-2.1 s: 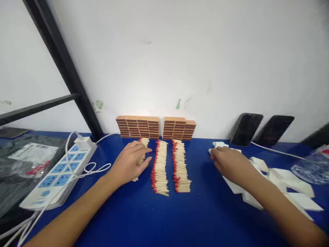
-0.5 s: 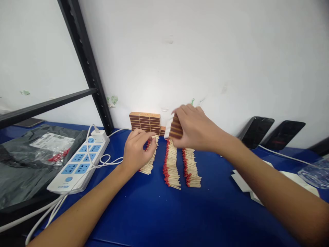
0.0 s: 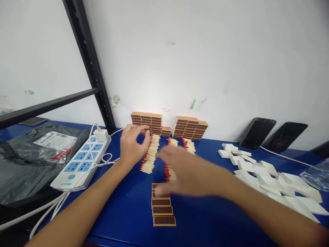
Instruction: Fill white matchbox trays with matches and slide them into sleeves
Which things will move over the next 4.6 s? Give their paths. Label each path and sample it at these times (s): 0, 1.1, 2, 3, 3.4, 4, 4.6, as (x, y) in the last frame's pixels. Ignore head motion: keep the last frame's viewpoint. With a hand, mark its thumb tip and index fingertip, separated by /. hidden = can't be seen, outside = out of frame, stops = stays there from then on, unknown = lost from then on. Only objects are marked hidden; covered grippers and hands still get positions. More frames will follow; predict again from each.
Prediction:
orange matchbox sleeve: hidden hidden hidden (213, 197) (214, 192) (191, 161) (191, 162)
left hand: (147, 131)/(151, 128) (146, 131)/(149, 128) (151, 134)/(153, 133) (167, 147)/(171, 148) (171, 151)/(175, 151) (184, 167)/(186, 154) (182, 166)/(188, 154)
right hand: (157, 188)/(161, 167) (165, 133)/(164, 126) unknown

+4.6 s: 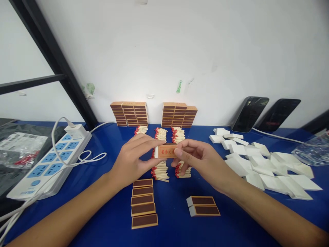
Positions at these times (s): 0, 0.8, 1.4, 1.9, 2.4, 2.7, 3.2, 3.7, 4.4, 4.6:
orange matchbox sleeve: (168, 152) (169, 147) (185, 128) (193, 104) stops
white matchbox tray: (156, 152) (160, 148) (157, 136) (157, 138) (157, 137) (157, 137) (165, 147) (175, 146) (196, 135) (196, 132)
small bunch of red-tipped matches: hidden hidden (157, 134) (157, 136) (157, 136) (157, 136) (165, 146) (175, 145) hidden hidden
left hand: (165, 157)/(169, 144) (167, 159)/(164, 143) (156, 143)/(152, 133) (156, 144)/(153, 133) (156, 144)/(153, 132) (156, 144)/(153, 132) (164, 156)/(163, 140) (166, 157)/(164, 144) (157, 145)/(160, 138) (156, 145)/(160, 137)
right hand: (174, 150)/(176, 154) (175, 154)/(172, 139) (190, 131)/(190, 124) (195, 106)/(197, 105) (193, 107)/(196, 106) (193, 107)/(198, 104) (170, 145)/(167, 142) (174, 152)/(171, 142) (196, 137)/(190, 135) (197, 135)/(191, 134)

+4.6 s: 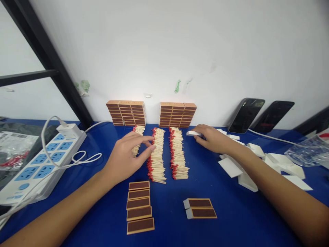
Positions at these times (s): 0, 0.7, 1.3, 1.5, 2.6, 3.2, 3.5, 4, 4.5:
orange matchbox sleeve: (199, 203) (199, 203) (199, 203) (199, 203) (199, 203) (199, 203) (198, 187) (197, 205) (199, 201)
orange matchbox sleeve: (203, 213) (203, 213) (203, 213) (203, 213) (203, 213) (203, 213) (202, 199) (197, 195) (173, 154)
white matchbox tray: (194, 133) (192, 131) (192, 133) (192, 132) (212, 143) hidden hidden hidden hidden
left hand: (154, 147)/(157, 139) (151, 146)/(155, 140) (150, 146)/(154, 141) (151, 146)/(154, 142) (151, 144)/(155, 140) (152, 145)/(156, 139) (155, 151)/(160, 147) (160, 155)/(165, 151) (167, 166)/(167, 148)
right hand: (195, 137)/(188, 135) (194, 129)/(187, 130) (189, 136)/(188, 130) (190, 134)/(189, 130) (210, 148)/(212, 148) (211, 233)/(191, 188) (208, 202)/(202, 192) (208, 213)/(205, 195) (172, 166)/(168, 152)

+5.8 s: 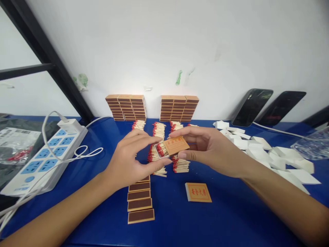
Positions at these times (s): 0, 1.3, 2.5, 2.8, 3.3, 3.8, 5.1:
orange matchbox sleeve: (198, 192) (197, 180) (169, 151) (172, 149) (175, 154) (178, 146) (208, 154)
orange matchbox sleeve: (176, 145) hidden hidden hidden hidden hidden (208, 161)
white matchbox tray with matches: (162, 150) (173, 198) stops
white matchbox tray with matches: hidden hidden (156, 155) (155, 156) (158, 153) (160, 150) (175, 194)
left hand: (170, 161)/(164, 141) (180, 201)/(182, 171) (168, 160)/(171, 144) (171, 161)/(172, 143) (163, 160)/(180, 150) (168, 160)/(170, 137) (177, 213)/(182, 186)
right hand: (179, 157)/(169, 139) (208, 187)/(208, 180) (174, 161)/(174, 152) (174, 153)/(173, 157) (175, 154)/(168, 157) (175, 159)/(170, 137) (210, 166)/(199, 150)

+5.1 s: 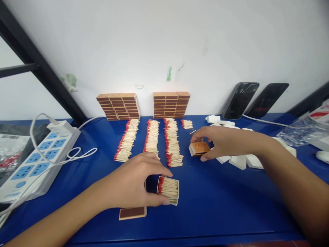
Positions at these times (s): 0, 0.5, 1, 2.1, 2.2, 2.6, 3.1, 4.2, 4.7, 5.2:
orange matchbox sleeve: hidden hidden (134, 175) (127, 168) (127, 166) (127, 169) (128, 170) (159, 144) (165, 136) (163, 140)
orange matchbox: hidden hidden (134, 183) (126, 176) (126, 174) (126, 177) (125, 187) stops
white matchbox tray with matches: hidden hidden hidden hidden hidden hidden hidden (148, 148) (150, 137) (151, 140)
left hand: (170, 206)/(175, 180) (165, 208)/(169, 176) (131, 232)/(148, 172) (131, 168)/(133, 161) (131, 165)/(133, 164) (134, 168)/(134, 172) (135, 170)/(130, 172) (161, 155)/(159, 135) (157, 143)/(154, 139) (157, 152)/(154, 133)
right hand: (202, 159)/(192, 145) (195, 144)/(193, 138) (184, 151)/(182, 146) (180, 150)/(181, 148) (181, 150)/(181, 147) (181, 150)/(181, 147) (180, 150)/(180, 149) (164, 148)/(168, 145) (167, 146)/(173, 141) (168, 156)/(168, 134)

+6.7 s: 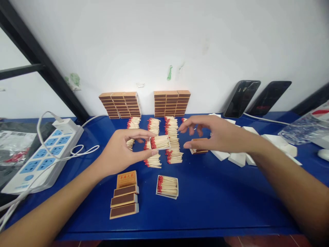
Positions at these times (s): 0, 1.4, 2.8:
orange matchbox: (125, 190) (131, 181) (160, 141)
white matchbox tray with matches: (160, 143) (196, 178) (195, 178)
left hand: (157, 152)/(155, 137) (128, 173)/(129, 172) (157, 149)/(160, 134)
right hand: (186, 148)/(181, 134) (190, 175)/(183, 166) (163, 146)/(169, 139)

